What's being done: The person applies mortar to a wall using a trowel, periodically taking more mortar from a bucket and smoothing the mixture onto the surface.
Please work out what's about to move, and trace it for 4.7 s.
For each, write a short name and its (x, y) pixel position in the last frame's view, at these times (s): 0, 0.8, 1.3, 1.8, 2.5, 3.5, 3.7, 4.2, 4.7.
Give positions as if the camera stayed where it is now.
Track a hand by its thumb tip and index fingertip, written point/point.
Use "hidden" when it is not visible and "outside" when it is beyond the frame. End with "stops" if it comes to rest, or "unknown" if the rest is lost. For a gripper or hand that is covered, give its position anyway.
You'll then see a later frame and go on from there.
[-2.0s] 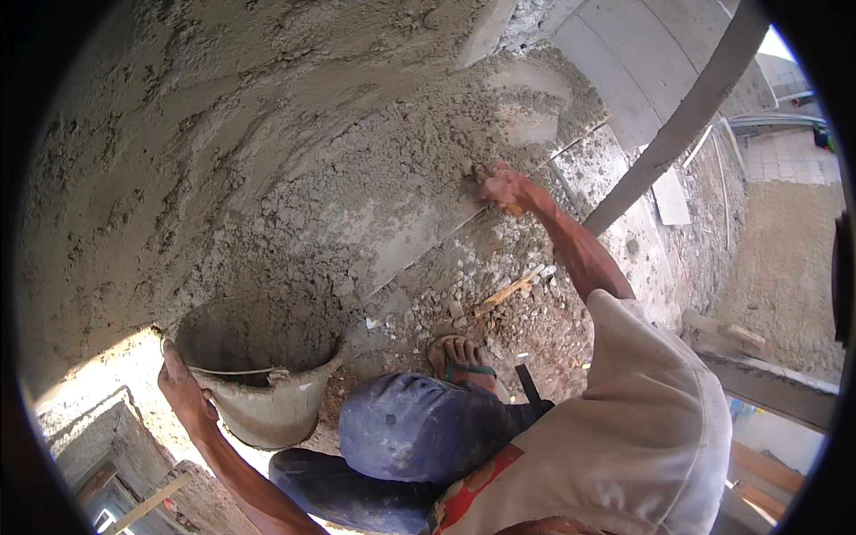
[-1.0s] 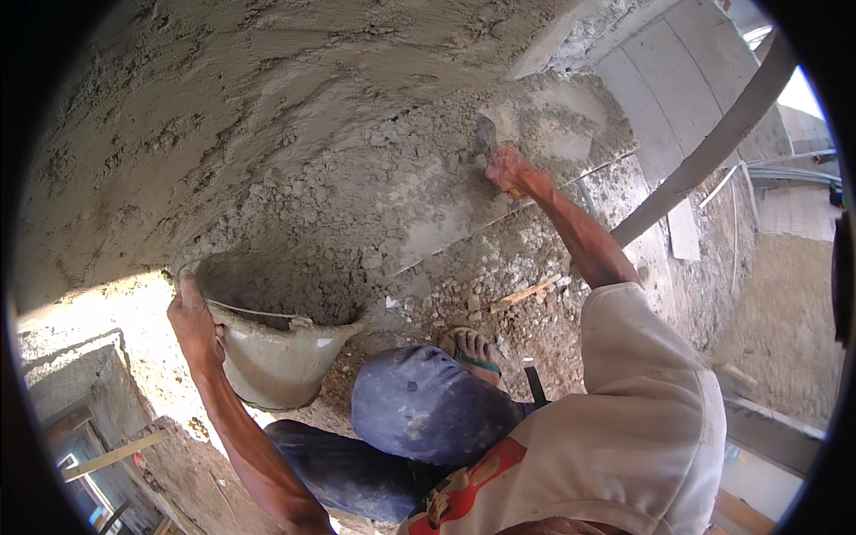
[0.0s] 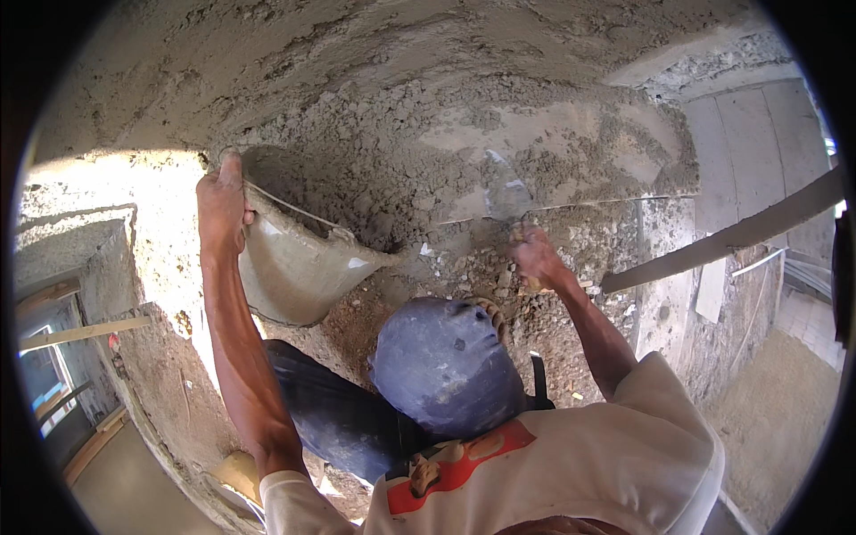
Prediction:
mortar bucket with wire handle: (305, 241) (279, 305) (293, 318) (288, 324) (291, 324) (290, 315) stops
pointed steel trowel with wooden handle: (508, 198) (388, 148) (397, 198) (332, 196) (461, 184) (291, 218) (438, 177) (333, 174) (262, 242)
left hand: (235, 148)/(242, 183) (211, 345)/(226, 339) (225, 355)/(239, 353) (226, 371)/(241, 364) (228, 369)/(243, 361) (225, 363)/(241, 355) stops
right hand: (503, 244)/(504, 239) (423, 213)/(424, 199) (391, 229)/(395, 230) (359, 240)/(368, 230) (464, 223)/(467, 215) (364, 244)/(359, 224) (446, 226)/(450, 215) (347, 201)/(353, 196) (319, 257)/(317, 240)

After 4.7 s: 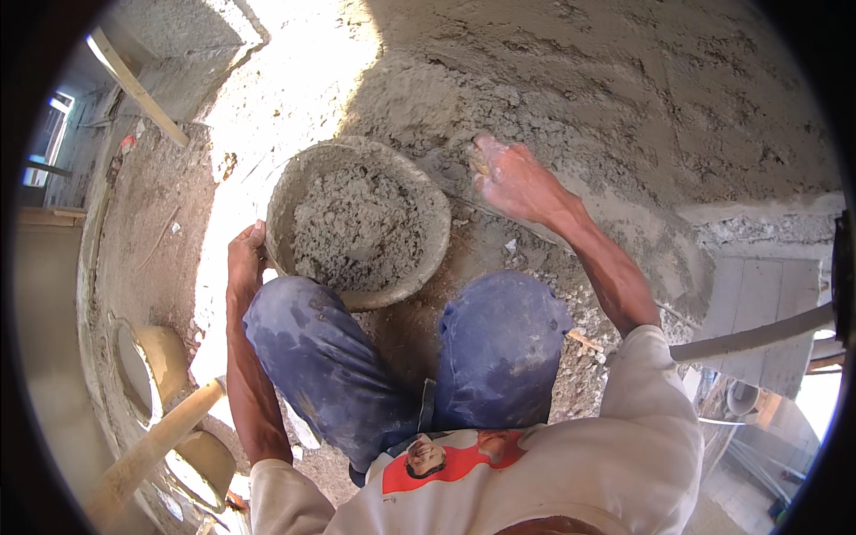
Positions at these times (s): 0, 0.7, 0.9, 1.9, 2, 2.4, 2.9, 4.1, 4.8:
pointed steel trowel with wooden handle: (441, 131) (454, 189) (439, 174) (529, 192) (498, 192) (457, 136) (398, 147) (474, 122) (396, 180)
right hand: (480, 177)/(488, 164) (458, 200)/(459, 199) (442, 185)/(447, 186) (526, 237)/(531, 229) (498, 234)/(504, 229) (451, 153)/(459, 152) (453, 177)/(456, 162) (490, 158)/(498, 154) (459, 201)/(455, 190)

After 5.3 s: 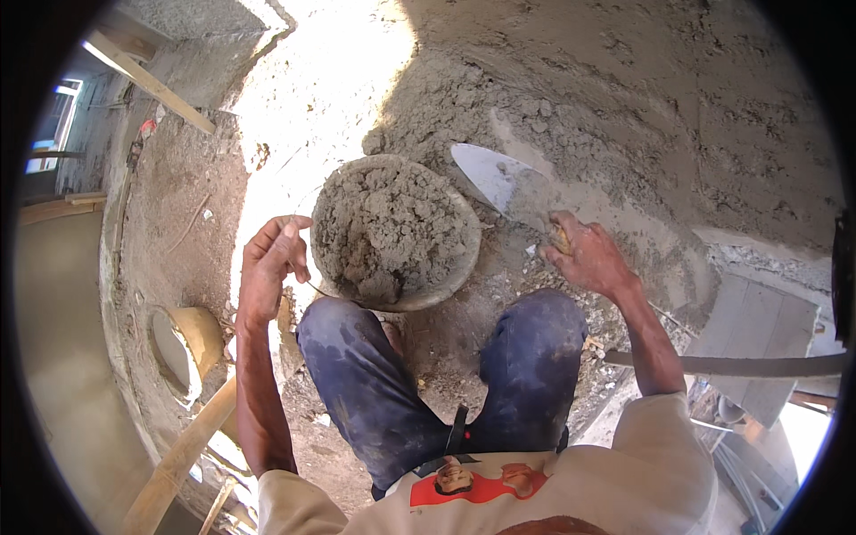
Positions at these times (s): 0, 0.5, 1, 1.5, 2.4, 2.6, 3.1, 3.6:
mortar bucket with wire handle: (395, 233) (392, 194) (293, 166) (150, 218) (126, 222) (126, 222) hidden hidden
pointed steel trowel with wooden handle: (515, 191) (622, 372) (549, 504) (524, 507) (148, 257) (139, 235) hidden hidden
left hand: (296, 223)/(315, 230) (457, 271)/(426, 294) (335, 215)/(327, 256) (208, 244)/(217, 270) (191, 378)/(190, 371) (235, 446)/(233, 428) (461, 389)/(412, 336) (503, 465)/(489, 375)
right hand: (552, 249)/(558, 225) (591, 425)/(580, 408) (518, 533)/(524, 515) outside/(513, 528) (174, 370)/(187, 333) (214, 411)/(225, 364) (620, 445)/(627, 413) (594, 490)/(590, 468)

